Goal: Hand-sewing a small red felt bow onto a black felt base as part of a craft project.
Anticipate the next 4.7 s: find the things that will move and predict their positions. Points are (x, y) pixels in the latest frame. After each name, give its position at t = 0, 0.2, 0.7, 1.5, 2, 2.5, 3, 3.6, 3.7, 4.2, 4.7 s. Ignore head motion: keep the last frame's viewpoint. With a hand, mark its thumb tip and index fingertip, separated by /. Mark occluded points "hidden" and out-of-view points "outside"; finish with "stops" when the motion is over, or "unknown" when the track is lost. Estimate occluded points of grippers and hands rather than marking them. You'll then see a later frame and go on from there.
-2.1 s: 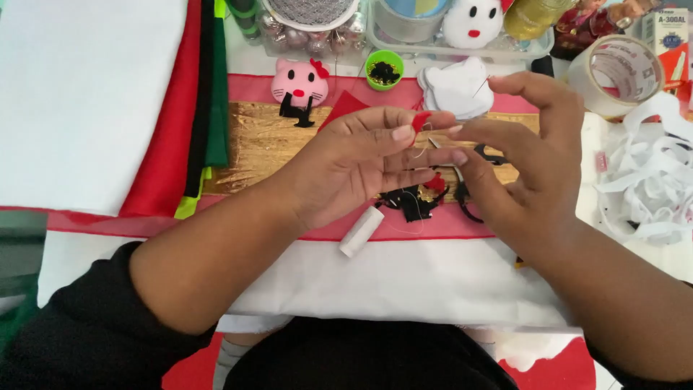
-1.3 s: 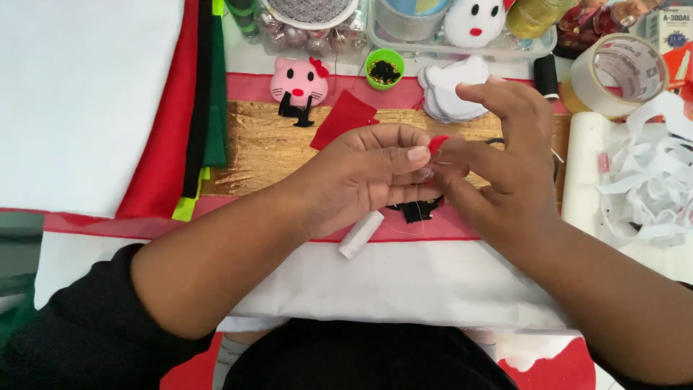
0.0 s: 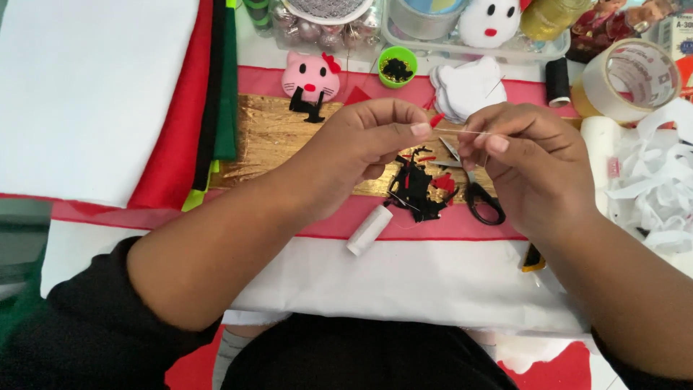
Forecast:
small red felt bow: (435, 120) (440, 122) (436, 125) (437, 124) (451, 140) (444, 131) (447, 145) (441, 138) (438, 133) (450, 141) (454, 131)
white sewing thread: (460, 131) (447, 150) (431, 176) (445, 153) (440, 163) (473, 146) (476, 145) (477, 152) (468, 157) (483, 152) (483, 129)
left hand: (427, 133)/(419, 134) (431, 132)/(423, 137) (415, 124)/(416, 126) (428, 130)/(426, 135) (439, 144)/(439, 150) (434, 137)/(428, 145) (436, 148)/(435, 154) (432, 139)/(429, 149) (431, 135)/(426, 148) (438, 143)/(434, 149) (425, 142)/(439, 122)
right hand: (493, 144)/(485, 144) (463, 166)/(466, 172) (435, 194)/(436, 194) (465, 156)/(458, 162) (434, 172)/(434, 145) (493, 154)/(480, 168) (497, 148)/(483, 158) (493, 153)/(482, 173) (482, 162)/(472, 183) (499, 156)/(491, 172) (516, 133)/(508, 149)

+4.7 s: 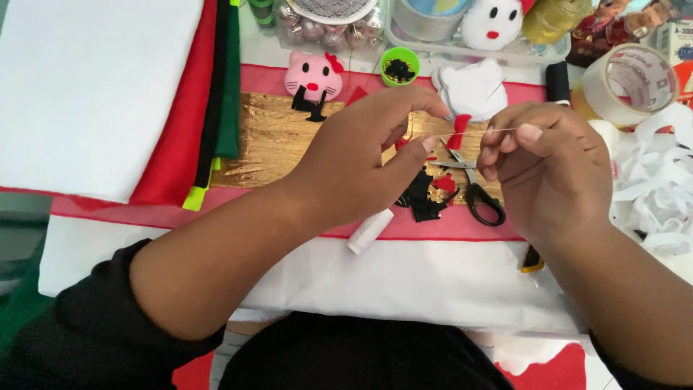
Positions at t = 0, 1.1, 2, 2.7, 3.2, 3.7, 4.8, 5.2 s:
small red felt bow: (458, 132) (451, 155) (457, 157) (452, 144) (454, 147) (448, 159) (457, 150) (443, 148)
white sewing thread: (487, 130) (493, 152) (493, 160) (435, 140) (438, 142) (439, 138) (474, 151) (433, 134)
left hand: (429, 142)/(443, 123) (438, 142)/(394, 155) (440, 150)/(397, 165) (420, 134)/(399, 147) (426, 128)/(403, 151) (425, 116)/(420, 143) (434, 136)/(442, 149) (418, 127)/(426, 131)
right hand: (520, 135)/(511, 150) (515, 155)/(503, 170) (520, 153)/(506, 168) (485, 123)/(477, 133) (491, 124)/(480, 137) (485, 132)/(475, 145) (500, 136)/(478, 149) (488, 143)/(473, 156)

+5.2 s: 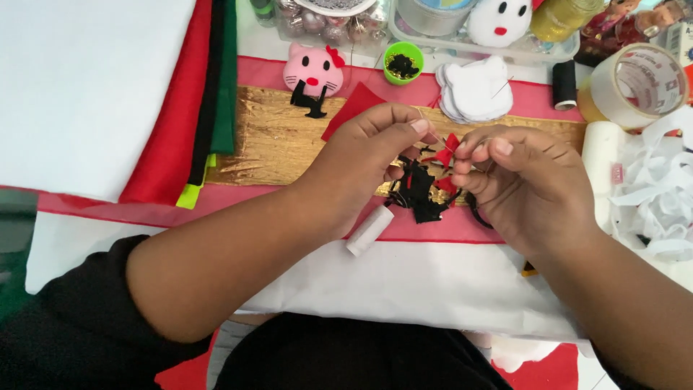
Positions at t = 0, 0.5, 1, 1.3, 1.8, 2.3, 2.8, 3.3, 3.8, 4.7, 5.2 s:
small red felt bow: (447, 151) (437, 157) (441, 180) (439, 188) (428, 214) (431, 206) (426, 213) (421, 210) hidden hidden hidden
white sewing thread: (436, 135) (415, 116) (441, 147) (446, 158) (454, 176) (460, 172) (453, 178) (468, 185) (473, 192) (443, 167) (440, 164)
left hand: (421, 127)/(429, 132) (416, 124)/(420, 132) (432, 136)/(434, 153) (440, 163)/(434, 182) (444, 191)/(439, 210) (446, 185)/(437, 199) (437, 189)/(436, 207) (435, 189)/(428, 203) (443, 189)/(435, 204) (419, 160)/(416, 172) (428, 162)/(427, 177)
right hand: (494, 146)/(477, 159) (480, 157)/(465, 171) (486, 157)/(470, 166) (468, 159)/(457, 176) (465, 162)/(464, 172) (475, 153)/(473, 171) (468, 154)/(462, 165) (477, 158)/(483, 170) (483, 154)/(486, 172) (461, 168)/(461, 159) (454, 167)/(445, 153)

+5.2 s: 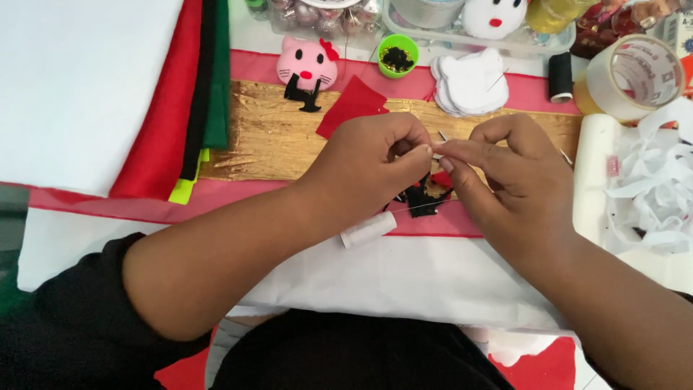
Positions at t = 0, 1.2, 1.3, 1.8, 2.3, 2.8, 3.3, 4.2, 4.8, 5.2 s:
white sewing thread: (436, 156) (441, 151) (441, 151) (463, 164) (464, 163) (463, 175) (465, 176) (450, 150) (459, 158) (454, 164)
left hand: (425, 154)/(423, 169) (443, 169)/(435, 161) (445, 169)/(439, 159) (444, 163)/(430, 135) (438, 157)/(436, 140) (443, 163)/(442, 160) (446, 166)/(446, 161) (434, 158)/(430, 161) (439, 153)/(452, 134) (436, 155)/(453, 135)
right hand: (450, 159)/(442, 145) (450, 152)/(449, 152) (451, 152)/(452, 150) (472, 142)/(466, 146) (467, 145)/(465, 151) (463, 155)/(455, 162) (466, 153)/(464, 167) (465, 140)/(465, 148) (471, 149)/(470, 157) (470, 168)/(467, 180)

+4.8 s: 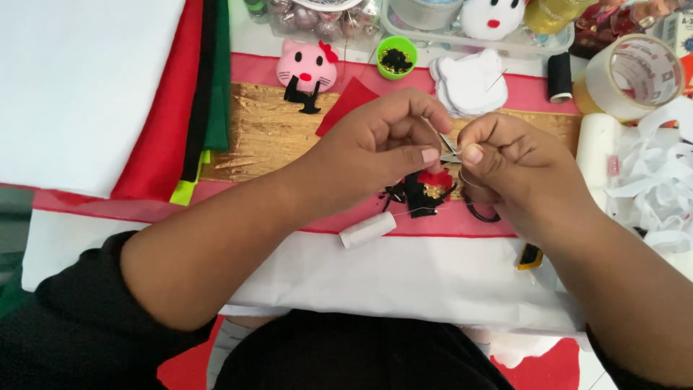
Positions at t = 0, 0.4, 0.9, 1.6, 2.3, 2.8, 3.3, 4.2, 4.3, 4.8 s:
small red felt bow: (431, 177) (428, 178) (430, 167) (444, 171) (443, 169) (439, 169) (445, 175) (422, 135) (415, 144) (418, 157)
white sewing thread: (455, 157) (450, 164) (443, 152) (455, 155) (452, 150) (448, 148) (422, 129) (449, 141) (442, 146) (419, 140)
left hand: (435, 152)/(448, 134) (432, 155)/(448, 135) (427, 137)/(442, 125) (432, 154)/(448, 153) (430, 134)/(403, 149) (426, 123)/(407, 154) (416, 98)/(411, 128) (405, 92)/(398, 124) (405, 96)/(403, 127) (416, 108)/(406, 140)
right hand: (467, 149)/(467, 157) (466, 167)/(464, 179) (462, 157)/(456, 165) (471, 153)/(464, 161) (469, 149)/(465, 161) (462, 149)/(458, 159) (452, 158)/(445, 164) (471, 151)/(473, 165) (466, 154)/(470, 167) (437, 168)/(437, 148)

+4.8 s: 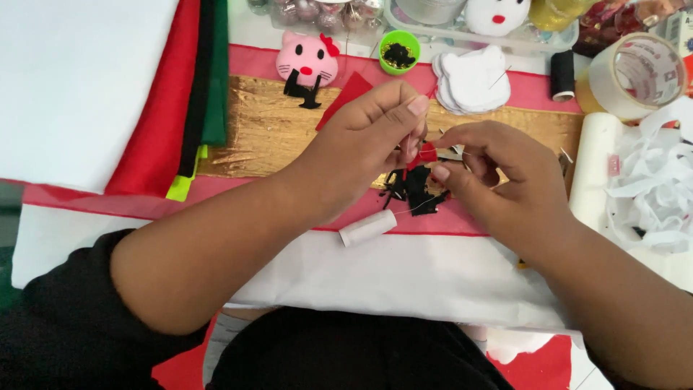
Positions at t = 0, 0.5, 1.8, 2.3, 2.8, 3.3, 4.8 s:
small red felt bow: (422, 155) (427, 169) (451, 152) (442, 160) stops
white sewing thread: (423, 138) (416, 147) (462, 130) (427, 138) (435, 145) (417, 141) (415, 127)
left hand: (422, 104)/(410, 137) (425, 114)/(419, 143) (436, 146)/(433, 122) (437, 161)/(446, 139) (434, 158)/(436, 130) (441, 155)/(438, 121) (441, 162)/(441, 120)
right hand: (440, 166)/(441, 145) (440, 162)/(430, 161) (462, 143)/(464, 150) (459, 151)/(459, 152) (456, 148)/(456, 152) (465, 152)/(465, 136) (493, 164)/(488, 152)

